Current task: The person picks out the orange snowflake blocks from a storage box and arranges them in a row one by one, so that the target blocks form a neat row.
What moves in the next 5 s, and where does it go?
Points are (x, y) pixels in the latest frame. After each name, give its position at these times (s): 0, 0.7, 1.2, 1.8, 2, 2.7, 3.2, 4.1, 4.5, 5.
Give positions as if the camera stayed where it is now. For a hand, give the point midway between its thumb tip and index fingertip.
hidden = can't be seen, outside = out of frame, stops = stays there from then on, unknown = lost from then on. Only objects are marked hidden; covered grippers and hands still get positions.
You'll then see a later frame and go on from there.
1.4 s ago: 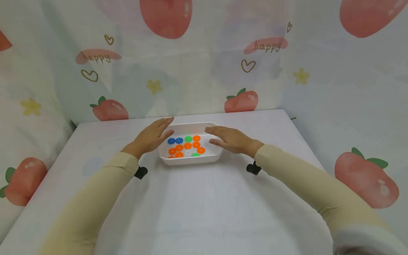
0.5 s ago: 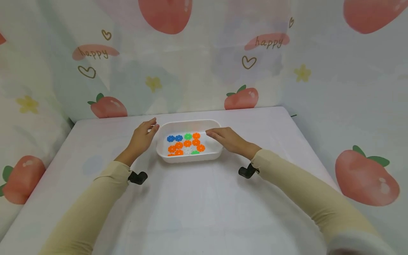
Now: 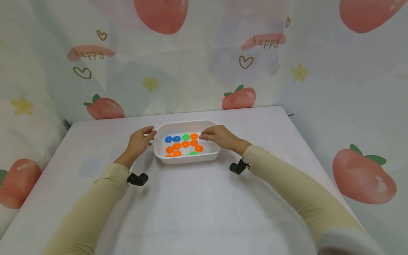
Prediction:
right hand: (207, 136) (205, 141) (205, 143) (205, 146) (206, 146) (206, 146) (206, 146) (206, 146) (207, 145) (207, 141)

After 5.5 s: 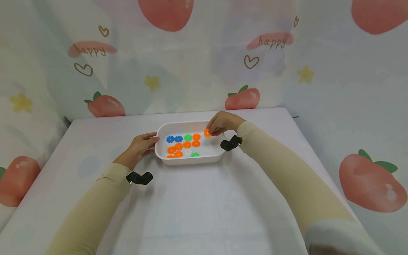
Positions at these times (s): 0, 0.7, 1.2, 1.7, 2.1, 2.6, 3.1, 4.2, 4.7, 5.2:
orange snowflake block: (208, 132) (217, 127) (225, 124) (229, 128) (233, 130) (234, 134) stops
right hand: (215, 131) (225, 126) (233, 122) (237, 127) (240, 128) (242, 132) (242, 133) (231, 124) (218, 126) (209, 132)

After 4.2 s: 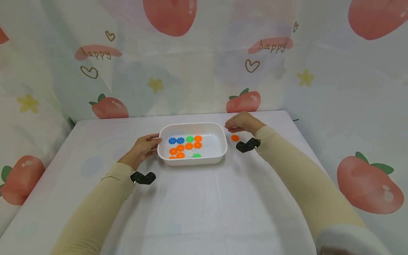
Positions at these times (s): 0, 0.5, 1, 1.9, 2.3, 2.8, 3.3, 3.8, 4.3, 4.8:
right hand: (232, 126) (219, 128) (210, 133) (206, 142) (206, 142) (205, 144) (205, 144) stops

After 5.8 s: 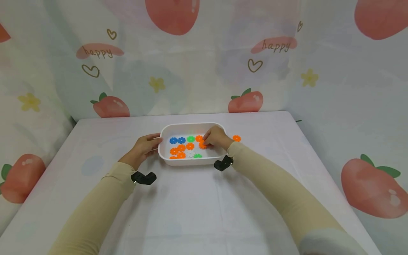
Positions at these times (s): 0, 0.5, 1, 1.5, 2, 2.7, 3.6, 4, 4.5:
orange snowflake block: (203, 145) (205, 142) (208, 140) (212, 138) (218, 135) (224, 132) (233, 128) (236, 129) (241, 133)
right hand: (211, 143) (213, 141) (216, 139) (220, 136) (226, 134) (232, 130) (240, 126) (244, 126) (250, 130)

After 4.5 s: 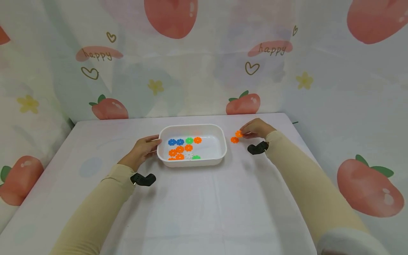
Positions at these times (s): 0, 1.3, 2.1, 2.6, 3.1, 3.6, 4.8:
right hand: (247, 132) (251, 137) (253, 137) (238, 127) (220, 126) (211, 130) (205, 138)

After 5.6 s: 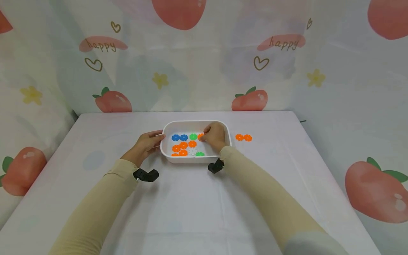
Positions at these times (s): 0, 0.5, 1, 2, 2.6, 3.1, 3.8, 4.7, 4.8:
orange snowflake block: (201, 137) (202, 137) (202, 137) (204, 139) (205, 139) (208, 137) (215, 137) (226, 131) (228, 130)
right hand: (210, 136) (210, 136) (210, 136) (212, 138) (213, 137) (216, 136) (223, 136) (234, 128) (235, 128)

